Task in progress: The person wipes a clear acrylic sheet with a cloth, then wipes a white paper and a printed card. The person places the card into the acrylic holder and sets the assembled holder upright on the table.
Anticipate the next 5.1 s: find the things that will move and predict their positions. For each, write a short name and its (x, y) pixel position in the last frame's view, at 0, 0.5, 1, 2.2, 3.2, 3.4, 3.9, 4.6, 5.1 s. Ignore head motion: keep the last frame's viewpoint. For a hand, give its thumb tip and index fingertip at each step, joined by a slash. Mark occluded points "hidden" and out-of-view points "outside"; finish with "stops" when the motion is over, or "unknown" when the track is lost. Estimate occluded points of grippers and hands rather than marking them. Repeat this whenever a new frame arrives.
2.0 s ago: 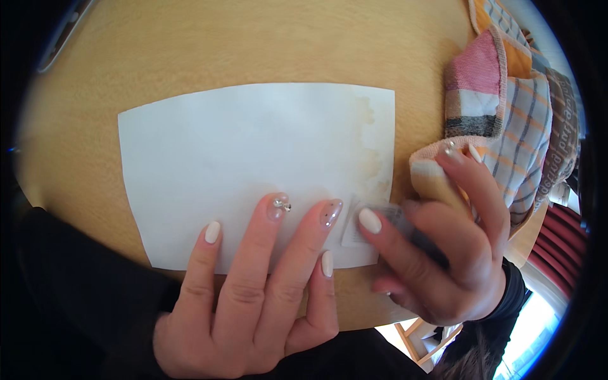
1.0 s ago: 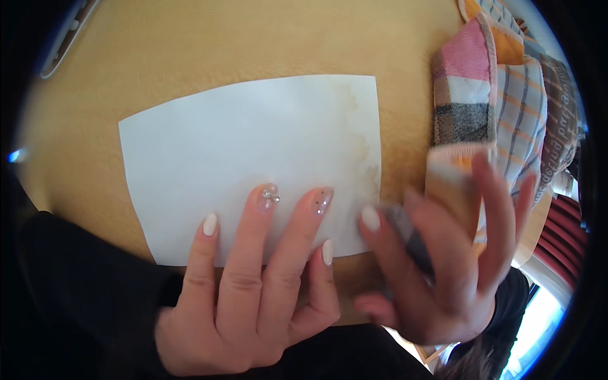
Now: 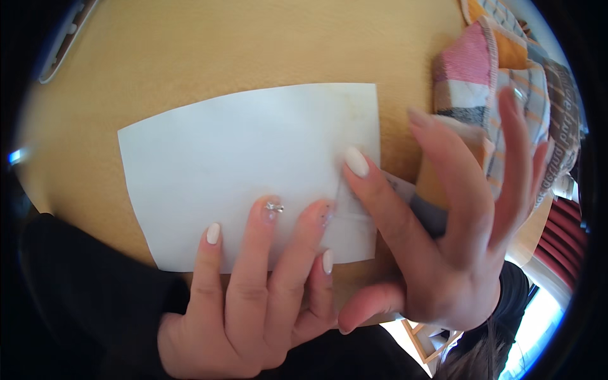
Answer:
blue printed card with white back: (253, 173) (267, 181) (309, 171) (332, 257) (572, 192) (575, 196) (548, 192) hidden hidden
orange-edged patterned cloth: (494, 119) (498, 127) (514, 139) (554, 153) hidden hidden hidden hidden (574, 162)
left hand: (302, 263)/(313, 253) (313, 268)/(319, 261) (343, 242)/(358, 243) (341, 283)/(355, 283) unknown
right hand: (327, 322)/(390, 187) (345, 329)/(396, 221) (397, 265)/(427, 180) (459, 84)/(442, 41) (575, 183)/(575, 170) (577, 185)/(577, 171) (563, 182)/(557, 167) unknown

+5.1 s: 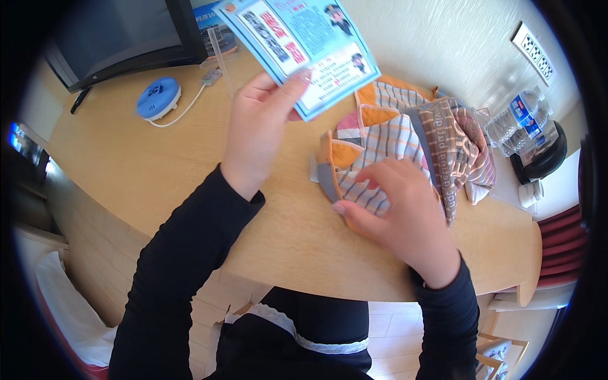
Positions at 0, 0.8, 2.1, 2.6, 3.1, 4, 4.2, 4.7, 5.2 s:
blue printed card with white back: (299, 47) (323, 84) (322, 80) (342, 87) (324, 88) (312, 78) (311, 112) (356, 206) (230, 174)
orange-edged patterned cloth: (409, 147) (462, 154) (438, 149) (440, 153) (440, 152) (436, 147) (448, 138) (440, 136) (432, 137)
left hand: (301, 75)/(309, 69) (337, 117)/(346, 87) (284, 83)/(344, 80) (302, 96)/(354, 95) (287, 90)/(342, 88) (293, 77)/(320, 72) (302, 103)/(309, 96) (336, 185)/(346, 193) (219, 181)/(208, 151)
right hand: (348, 207)/(370, 189) (532, 143)/(519, 126) (375, 165)/(368, 125) (337, 196)/(318, 159) (369, 167)/(363, 123) (379, 142)/(377, 105) (418, 117)/(416, 90) stops

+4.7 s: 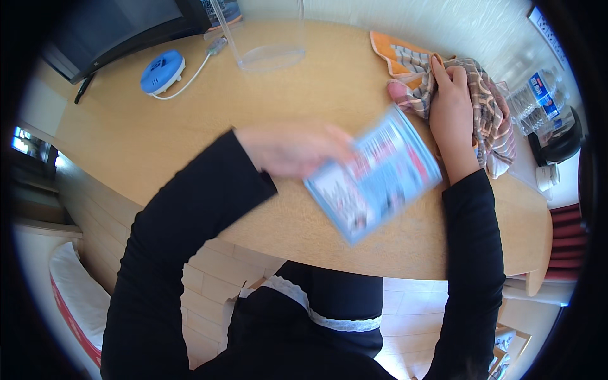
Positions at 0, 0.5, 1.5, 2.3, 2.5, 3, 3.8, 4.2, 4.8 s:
blue printed card with white back: (374, 175) (240, 142) (285, 187) (297, 200) (305, 196) (313, 195) (313, 192) (314, 191) (319, 190)
orange-edged patterned cloth: (461, 106) (452, 107) (411, 123) (397, 117) (402, 116) (395, 110) (381, 107) (383, 109) (369, 100)
left hand: (353, 152)/(364, 160) (229, 150)/(217, 120) (305, 233)/(308, 199) (289, 247)/(320, 240) (295, 239)/(336, 241) (319, 255)/(353, 241) (315, 245)/(345, 235) (317, 245)/(349, 237) (328, 242)/(362, 237)
right hand: (441, 86)/(434, 58) (441, 85)/(431, 57) (352, 173)/(333, 155) (343, 210)/(322, 185) (351, 209)/(329, 184) (347, 201)/(325, 177) (339, 194)/(320, 165) (338, 202)/(316, 173) (330, 183)/(307, 157)

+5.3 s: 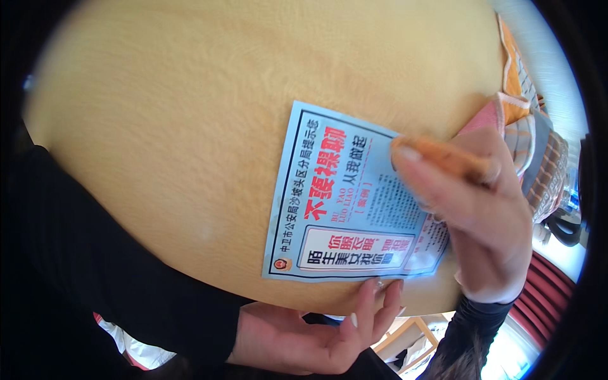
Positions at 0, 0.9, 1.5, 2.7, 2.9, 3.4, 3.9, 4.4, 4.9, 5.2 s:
blue printed card with white back: (366, 199) (366, 193) (358, 194) (355, 201) (372, 202) (346, 290) (569, 104) hidden hidden hidden
orange-edged patterned cloth: (518, 147) (508, 144) (512, 148) (517, 155) (517, 145) (505, 135) stops
left hand: (343, 282)/(401, 299) (319, 276)/(381, 300) (322, 276)/(388, 300) (330, 293)/(389, 305) (357, 307)/(407, 298) (309, 303)/(331, 304) unknown
right hand: (417, 226)/(409, 162) (373, 253)/(341, 220) (345, 274)/(302, 232) (496, 191)/(494, 136) (518, 154)/(524, 125) (478, 125)/(464, 100) (575, 145)/(573, 136) (575, 152)/(573, 141) unknown

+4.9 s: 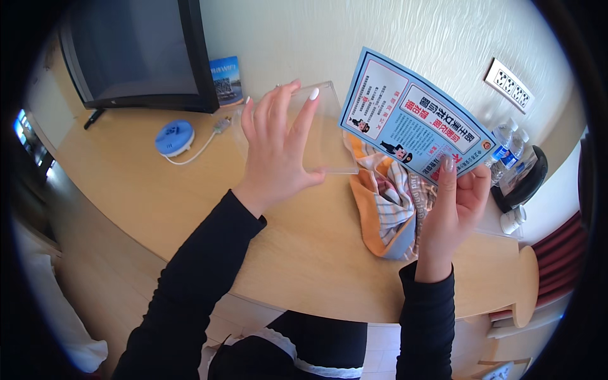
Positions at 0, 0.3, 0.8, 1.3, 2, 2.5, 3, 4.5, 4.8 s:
blue printed card with white back: (416, 122) (418, 123) (461, 124) (422, 123) (396, 163) (359, 185) (353, 185) (336, 198) (334, 192)
clear acrylic sign holder: (296, 131) (294, 129) (306, 209) (310, 203) (305, 208) (325, 217) (325, 216) (327, 205) (324, 199)
left hand: (318, 164)/(318, 94) (318, 165)/(318, 90) (260, 180)/(378, 201) (274, 141)/(370, 188) (280, 148)/(368, 204) (313, 176)/(379, 205) (320, 166)/(376, 201) (313, 148)/(373, 184) (299, 139)/(367, 171)
right hand: (451, 164)/(457, 155) (455, 158)/(460, 146) (483, 155)/(489, 134) (461, 149)/(461, 132) (441, 155)/(435, 134) (406, 160)/(394, 133) (404, 153)/(396, 150) (387, 160)/(387, 154) (381, 166)/(386, 154)

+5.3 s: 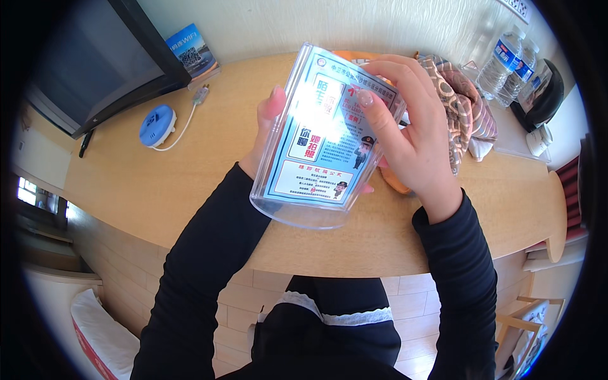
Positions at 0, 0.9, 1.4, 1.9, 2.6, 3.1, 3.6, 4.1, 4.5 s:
blue printed card with white back: (328, 128) (322, 122) (328, 108) stops
clear acrylic sign holder: (321, 138) (318, 132) (318, 105) (315, 107) stops
left hand: (266, 75)/(363, 92) (281, 124)/(358, 74) (333, 147)/(346, 60) (325, 149)/(346, 66) (332, 148)/(353, 70) (330, 147)/(355, 72) unknown
right hand: (363, 99)/(371, 75) (405, 63)/(385, 61) (378, 103)/(370, 63) (386, 112)/(369, 66) (383, 114)/(367, 67) (381, 112)/(369, 68) (380, 111)/(369, 73) (382, 114)/(368, 73) (380, 109)/(368, 72)

